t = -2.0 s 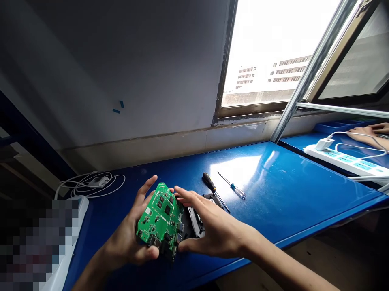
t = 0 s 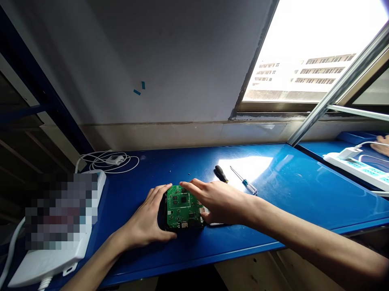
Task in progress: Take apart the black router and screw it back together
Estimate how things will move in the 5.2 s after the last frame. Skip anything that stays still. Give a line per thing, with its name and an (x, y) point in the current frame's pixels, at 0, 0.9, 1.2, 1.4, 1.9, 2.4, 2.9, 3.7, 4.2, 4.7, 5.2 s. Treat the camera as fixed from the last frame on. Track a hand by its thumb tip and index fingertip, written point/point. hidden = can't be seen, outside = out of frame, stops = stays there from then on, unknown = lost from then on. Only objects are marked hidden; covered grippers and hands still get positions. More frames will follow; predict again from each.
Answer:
black router cover with label: (211, 218) (211, 218) (218, 204) (218, 204) (203, 207) (186, 207) (182, 208) (189, 205) (183, 205) (188, 209) (184, 211)
left hand: (173, 232)/(173, 186) (172, 236)/(176, 202) (171, 234)/(175, 202) (171, 239)/(175, 204) (184, 241)/(182, 184) (175, 225)/(180, 178) (171, 229)/(172, 179) (189, 222)/(192, 172) (193, 231)/(173, 171) (174, 230)/(169, 180) (169, 234)/(174, 190)
right hand: (205, 211)/(181, 183) (210, 205)/(201, 185) (230, 230)/(210, 183) (229, 226)/(209, 181) (209, 236)/(192, 175) (188, 232)/(177, 178) (200, 232)/(186, 180) (195, 232)/(192, 171) (191, 249)/(186, 171) (201, 241)/(188, 176) (198, 239)/(183, 181)

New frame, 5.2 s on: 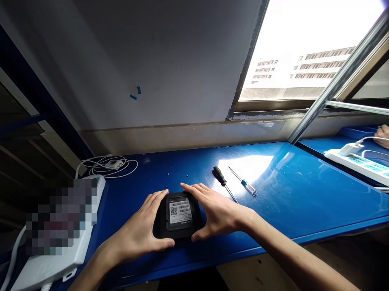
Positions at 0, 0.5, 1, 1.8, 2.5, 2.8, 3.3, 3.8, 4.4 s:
black and yellow screwdriver: (223, 181) (223, 181) (223, 181) (223, 181) (214, 173) (209, 157) (207, 159) (206, 160) (204, 173)
small black screw: (187, 176) (187, 176) (187, 176) (187, 176) (187, 176) (187, 176) (187, 174) (185, 176) (195, 197)
left hand: (167, 237)/(171, 192) (168, 243)/(171, 191) (165, 245)/(174, 192) (161, 255)/(176, 197) (177, 246)/(175, 207) (184, 190)/(184, 185) (173, 178)/(173, 187) (176, 181)/(176, 190) (178, 184)/(178, 191)
right hand: (195, 242)/(180, 184) (193, 243)/(181, 187) (193, 246)/(179, 189) (190, 250)/(176, 194) (207, 163)/(207, 151) (215, 148)/(219, 141) (213, 154)/(218, 148) (212, 155)/(216, 149) (208, 161)/(206, 157)

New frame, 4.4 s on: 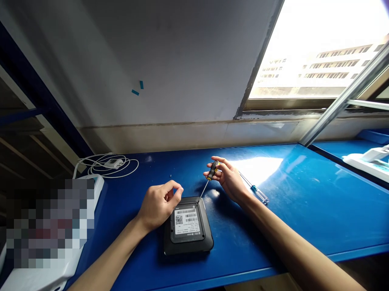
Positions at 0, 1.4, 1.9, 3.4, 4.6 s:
black and yellow screwdriver: (210, 176) (213, 171) (193, 169) (207, 193) (210, 191)
small black screw: (171, 175) (171, 175) (171, 176) (201, 239) hidden
left hand: (181, 189)/(181, 196) (192, 212)/(198, 205) (193, 213)/(197, 207) (192, 207)/(189, 211) (206, 239)/(202, 237)
right hand: (215, 164)/(212, 158) (218, 160)/(216, 153) (203, 165)/(204, 162) (206, 173)/(198, 171) (210, 172)/(200, 169)

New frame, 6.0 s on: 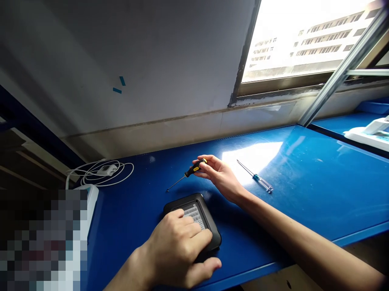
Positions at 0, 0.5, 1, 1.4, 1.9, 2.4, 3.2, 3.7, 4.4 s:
black router housing shell: (215, 243) (215, 243) (215, 243) (215, 243) (215, 243) (215, 243) (206, 214) (204, 218) (204, 218)
black router cover with label: (193, 221) (193, 221) (193, 221) (193, 221) (193, 221) (193, 221) (200, 195) (200, 198) (199, 198)
black and yellow screwdriver: (188, 173) (188, 174) (192, 193) (192, 194) (192, 193) (214, 174) (217, 168) (222, 155) (221, 157)
small black screw: (167, 192) (165, 193) (175, 232) hidden hidden hidden hidden hidden hidden
left hand: (222, 257)/(204, 249) (152, 229)/(163, 227) (151, 245)/(165, 235) (158, 252)/(171, 239) (161, 251)/(178, 237) (167, 263)/(177, 228) (196, 220)/(193, 177) (194, 226)/(194, 181) (195, 227)/(194, 181)
right hand: (200, 163)/(199, 160) (200, 164)/(198, 160) (196, 173)/(192, 169) (196, 176)/(192, 170) (197, 174)/(192, 169) (211, 154)/(208, 153) (212, 163)/(213, 151) (224, 146)/(231, 131) (231, 143)/(228, 135)

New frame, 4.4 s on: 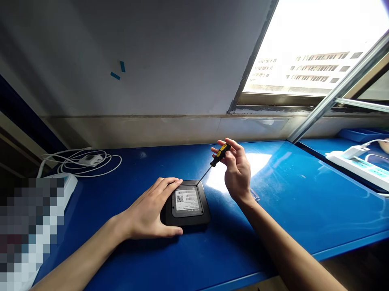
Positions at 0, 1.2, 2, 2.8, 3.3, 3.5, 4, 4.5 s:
black and yellow screwdriver: (215, 162) (220, 163) (209, 172) (209, 172) (197, 178) stops
left hand: (178, 231)/(184, 182) (178, 229)/(182, 181) (179, 226)/(181, 179) (179, 227)/(182, 181) (186, 238)/(188, 185) stops
right hand: (226, 148)/(225, 140) (223, 148)/(227, 139) (214, 155)/(211, 144) (205, 160)/(213, 147) (196, 168)/(208, 155) (195, 169)/(208, 156) (206, 162)/(203, 150) (199, 164)/(202, 152)

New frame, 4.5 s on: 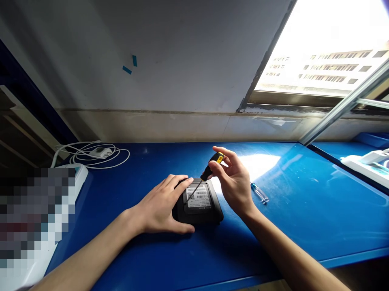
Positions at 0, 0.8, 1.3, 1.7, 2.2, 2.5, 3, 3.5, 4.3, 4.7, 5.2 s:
black router housing shell: (201, 221) (195, 219) (195, 219) (195, 219) (194, 216) stops
black router cover with label: (198, 198) (193, 197) (193, 197) (193, 197) (191, 195) stops
black and yellow screwdriver: (205, 175) (225, 161) (223, 160) (224, 160) (228, 166) (219, 171) (218, 171) (219, 171) (201, 173) stops
left hand: (191, 232)/(195, 182) (187, 230)/(190, 179) (186, 229)/(190, 181) (186, 229)/(189, 180) (183, 223)/(188, 178) stops
right hand: (209, 161)/(212, 149) (233, 146)/(236, 140) (235, 146)/(234, 142) (235, 146)/(235, 142) (234, 147)/(236, 141) (221, 153)/(224, 146) (225, 153)/(222, 147) (225, 153)/(221, 144) (210, 161)/(211, 152) (210, 161)/(211, 153) (211, 159)/(215, 152)

